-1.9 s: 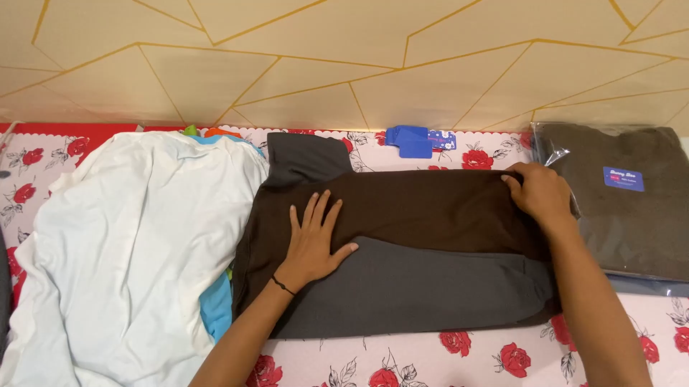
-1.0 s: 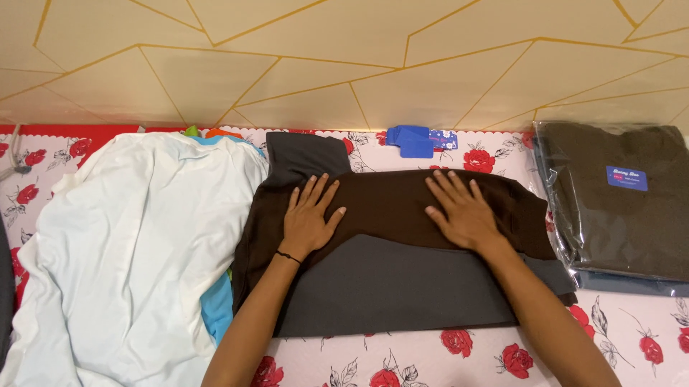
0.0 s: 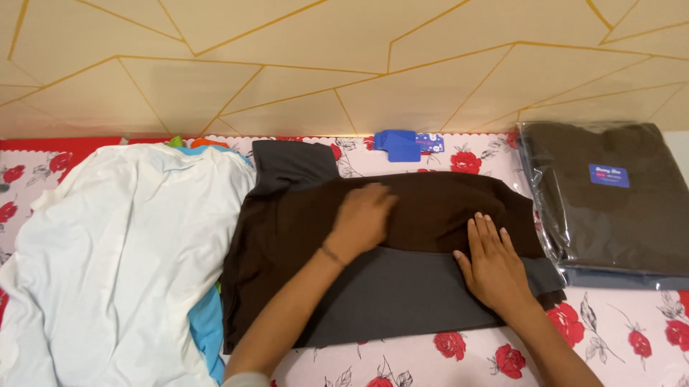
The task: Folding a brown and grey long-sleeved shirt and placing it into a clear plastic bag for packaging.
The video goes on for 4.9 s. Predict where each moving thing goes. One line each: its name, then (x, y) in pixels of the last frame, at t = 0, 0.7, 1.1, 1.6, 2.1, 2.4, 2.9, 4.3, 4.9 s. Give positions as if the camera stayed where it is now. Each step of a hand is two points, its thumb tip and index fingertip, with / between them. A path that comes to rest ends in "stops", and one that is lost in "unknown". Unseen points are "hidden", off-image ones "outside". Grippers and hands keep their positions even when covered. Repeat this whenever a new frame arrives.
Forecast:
left hand: (384, 212)/(394, 202) (489, 170)/(496, 167) (495, 173)/(495, 170) (486, 213)/(498, 194) (482, 193)/(496, 171) (483, 228)/(499, 203) (465, 201)/(477, 177) (302, 217)/(291, 190) (302, 217)/(292, 191)
right hand: (455, 254)/(470, 221) (462, 269)/(476, 236) (463, 268)/(478, 234) (464, 267)/(479, 234) (467, 265)/(486, 233) (466, 266)/(493, 235) (467, 267)/(492, 235) (370, 225)/(369, 188) (452, 199)/(457, 178)

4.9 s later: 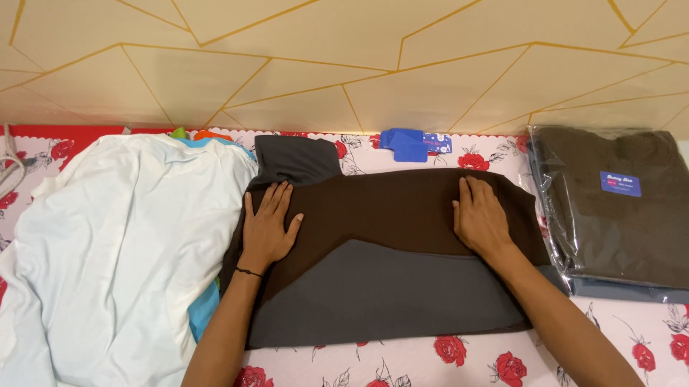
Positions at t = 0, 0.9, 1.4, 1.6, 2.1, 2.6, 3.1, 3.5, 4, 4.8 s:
left hand: (301, 213)/(292, 186) (301, 214)/(291, 187) (301, 215)/(291, 187) (302, 215)/(291, 188) (300, 213)/(290, 187) (299, 214)/(289, 188) (262, 157)/(257, 148) (268, 147)/(272, 139) (281, 221)/(289, 217) (277, 173)/(280, 175)
right hand: (455, 201)/(461, 179) (361, 216)/(359, 187) (453, 202)/(466, 174) (451, 195)/(475, 170) (377, 218)/(379, 183) (469, 203)/(484, 173) stops

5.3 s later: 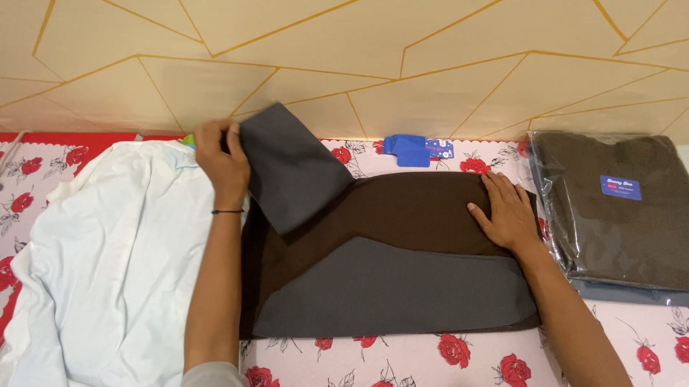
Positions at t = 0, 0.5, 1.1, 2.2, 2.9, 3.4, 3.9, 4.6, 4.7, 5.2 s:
brown and grey long-sleeved shirt: (392, 247) (390, 247) (385, 257) (383, 269) (382, 273) (383, 240) stops
left hand: (233, 123)/(234, 127) (222, 116)/(208, 111) (152, 212)/(149, 206) (246, 220)/(245, 232) (261, 226)/(262, 208) (259, 181)/(250, 166) (305, 261)/(279, 242) (320, 223)/(318, 208) (352, 223)/(363, 200) (308, 208)/(300, 189)
right hand: (468, 204)/(482, 177) (483, 200)/(489, 173) (513, 240)/(509, 223) (554, 247)/(532, 219) (500, 229)/(498, 208) (485, 196)/(487, 185) (453, 235)/(450, 204) (423, 220)/(425, 192) (389, 215)/(392, 185) (426, 224)/(428, 191)

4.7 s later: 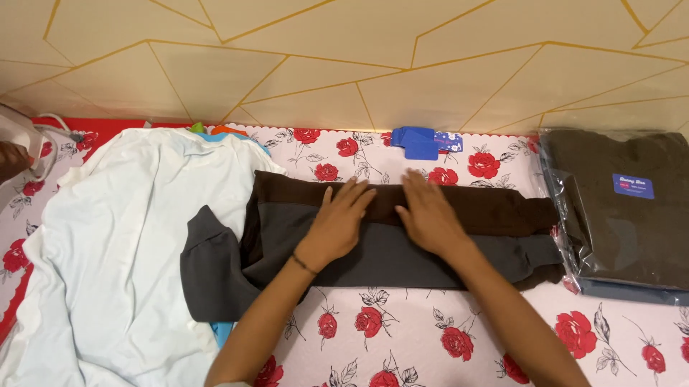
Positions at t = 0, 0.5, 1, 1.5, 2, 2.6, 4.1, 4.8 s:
left hand: (360, 215)/(372, 191) (316, 199)/(309, 179) (304, 200)/(307, 178) (307, 204)/(300, 179) (290, 194)/(270, 172) (328, 204)/(323, 181) (291, 201)/(276, 179) (370, 220)/(369, 193)
right hand: (398, 208)/(402, 178) (435, 218)/(437, 185) (458, 204)/(487, 177) (373, 214)/(379, 183) (446, 216)/(463, 188) (391, 222)/(399, 188) (449, 222)/(465, 190) (413, 224)/(424, 193)

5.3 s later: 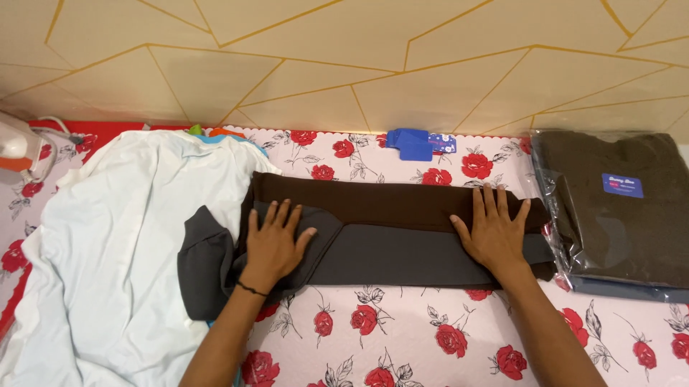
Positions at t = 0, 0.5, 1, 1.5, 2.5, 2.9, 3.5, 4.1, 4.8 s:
left hand: (314, 230)/(300, 207) (197, 238)/(179, 242) (208, 206)/(208, 200) (320, 233)/(307, 198) (265, 217)/(268, 211) (286, 184)/(284, 188) (273, 180)/(270, 181) (265, 182)/(268, 183) (257, 178)/(261, 175)
right hand: (452, 217)/(475, 188) (338, 257)/(327, 237) (334, 242)/(321, 226) (370, 201)/(376, 188) (501, 195)/(512, 178) (500, 215)/(495, 206) (447, 219)/(444, 206) (339, 250)/(335, 246) (360, 228)/(350, 209)

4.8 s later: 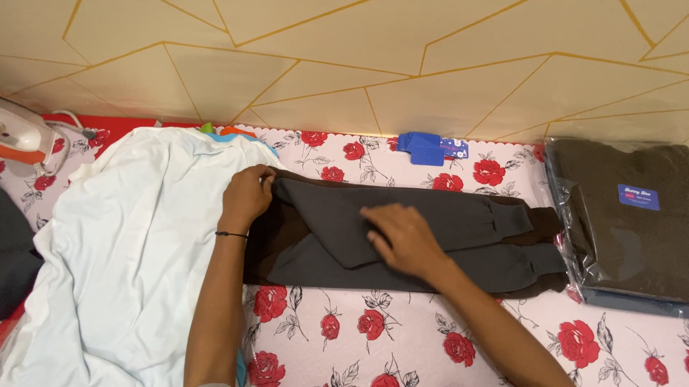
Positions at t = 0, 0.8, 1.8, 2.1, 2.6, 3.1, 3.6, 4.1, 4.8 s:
left hand: (268, 179)/(273, 175) (277, 184)/(274, 183) (286, 170)/(286, 172) (279, 172)/(274, 173) (286, 161)/(272, 166) (321, 199)/(320, 179) (325, 205)/(319, 176) (324, 208)/(320, 177) (353, 206)/(347, 180)
right hand: (372, 233)/(362, 213) (416, 210)/(408, 193) (428, 196)/(432, 193) (429, 196)/(433, 193) (429, 194)/(435, 192) (434, 195)/(438, 190) (363, 240)/(355, 211) (420, 245)/(422, 210) (450, 229)/(464, 198)

